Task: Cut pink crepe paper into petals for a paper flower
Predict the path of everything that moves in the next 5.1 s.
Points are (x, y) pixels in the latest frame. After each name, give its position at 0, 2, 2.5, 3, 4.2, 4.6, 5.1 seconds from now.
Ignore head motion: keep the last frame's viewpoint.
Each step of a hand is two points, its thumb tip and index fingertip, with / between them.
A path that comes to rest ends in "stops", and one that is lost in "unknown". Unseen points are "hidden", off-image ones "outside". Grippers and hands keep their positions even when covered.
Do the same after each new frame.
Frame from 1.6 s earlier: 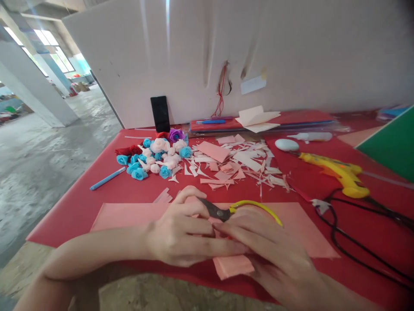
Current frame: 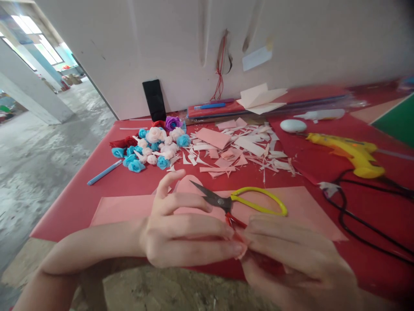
folded pink crepe paper stack: (240, 248) (237, 247) (236, 247) (235, 243) (232, 239) (232, 241) (229, 225)
left hand: (226, 238)/(236, 250) (235, 255)/(244, 257) (233, 252)/(256, 252) (231, 240)/(247, 246) (218, 229)/(235, 237) (216, 229)/(235, 235) (221, 218)/(234, 222)
right hand: (251, 235)/(261, 271) (249, 234)/(236, 250) unknown

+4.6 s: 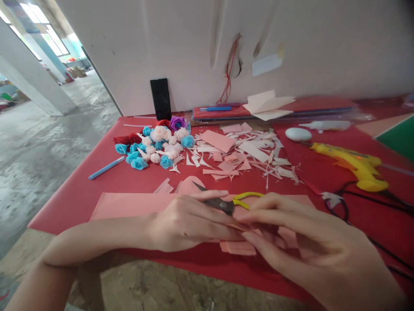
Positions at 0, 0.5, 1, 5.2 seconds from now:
folded pink crepe paper stack: (238, 245) (234, 229) (215, 196) (191, 174)
left hand: (223, 233)/(240, 240) (226, 222)/(238, 227) (216, 202)/(224, 197) (190, 178)/(200, 173)
right hand: (250, 222)/(244, 229) (238, 212)/(236, 224) (247, 222)/(236, 205) unknown

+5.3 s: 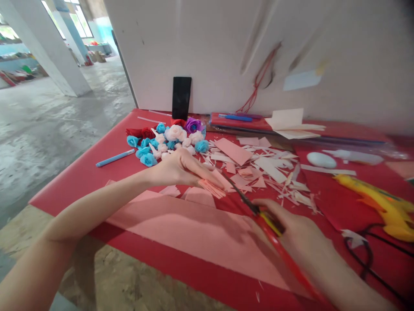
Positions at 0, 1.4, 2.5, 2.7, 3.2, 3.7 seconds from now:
folded pink crepe paper stack: (213, 185) (247, 228) (259, 242) (265, 231) (252, 211) (258, 230)
left hand: (211, 188)/(225, 187) (243, 234)/(287, 206) (242, 222)/(248, 234) (247, 229)/(243, 230) (245, 209)/(249, 195) (247, 224)/(252, 227)

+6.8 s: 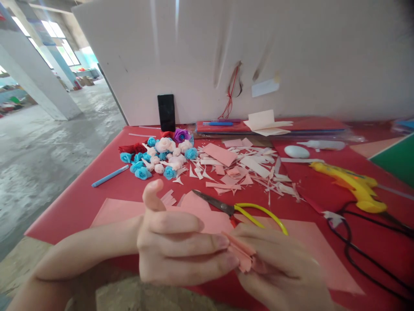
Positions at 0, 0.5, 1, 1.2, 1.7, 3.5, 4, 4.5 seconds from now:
folded pink crepe paper stack: (240, 251) (240, 248) (240, 246) (240, 242) (239, 239) (232, 243) (241, 244) (244, 245)
right hand: (247, 251)/(249, 276) (240, 246)/(246, 275) (241, 249)/(250, 278) (237, 238)/(240, 261) (234, 230)/(241, 259) unknown

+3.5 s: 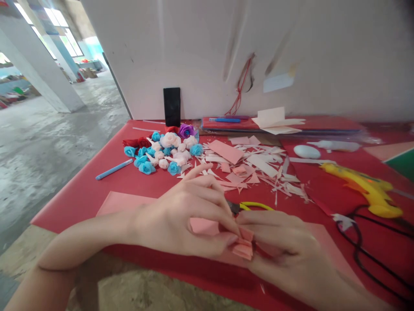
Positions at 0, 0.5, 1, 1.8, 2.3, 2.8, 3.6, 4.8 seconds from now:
folded pink crepe paper stack: (244, 243) (255, 245) (257, 245) (256, 238) (256, 240) (251, 236) (253, 235) (257, 239)
left hand: (236, 232)/(239, 238) (246, 246)/(254, 245) (238, 239)/(223, 246) (253, 258)/(246, 236) (246, 253)/(247, 239) (247, 247)/(246, 233) (250, 241)/(250, 233) (252, 251)/(251, 233)

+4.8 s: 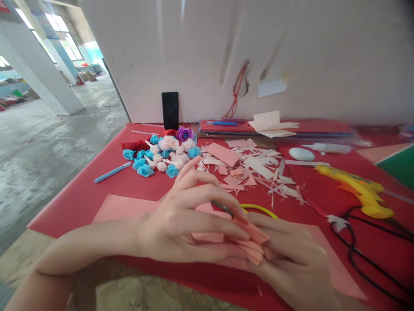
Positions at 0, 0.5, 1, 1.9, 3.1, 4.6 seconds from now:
folded pink crepe paper stack: (251, 240) (250, 241) (249, 240) (245, 233) (250, 240) (249, 239)
left hand: (247, 252)/(245, 235) (249, 256)/(243, 232) (248, 253)/(246, 233) (240, 230)/(242, 235) (248, 240)/(247, 233) (245, 245)/(241, 236)

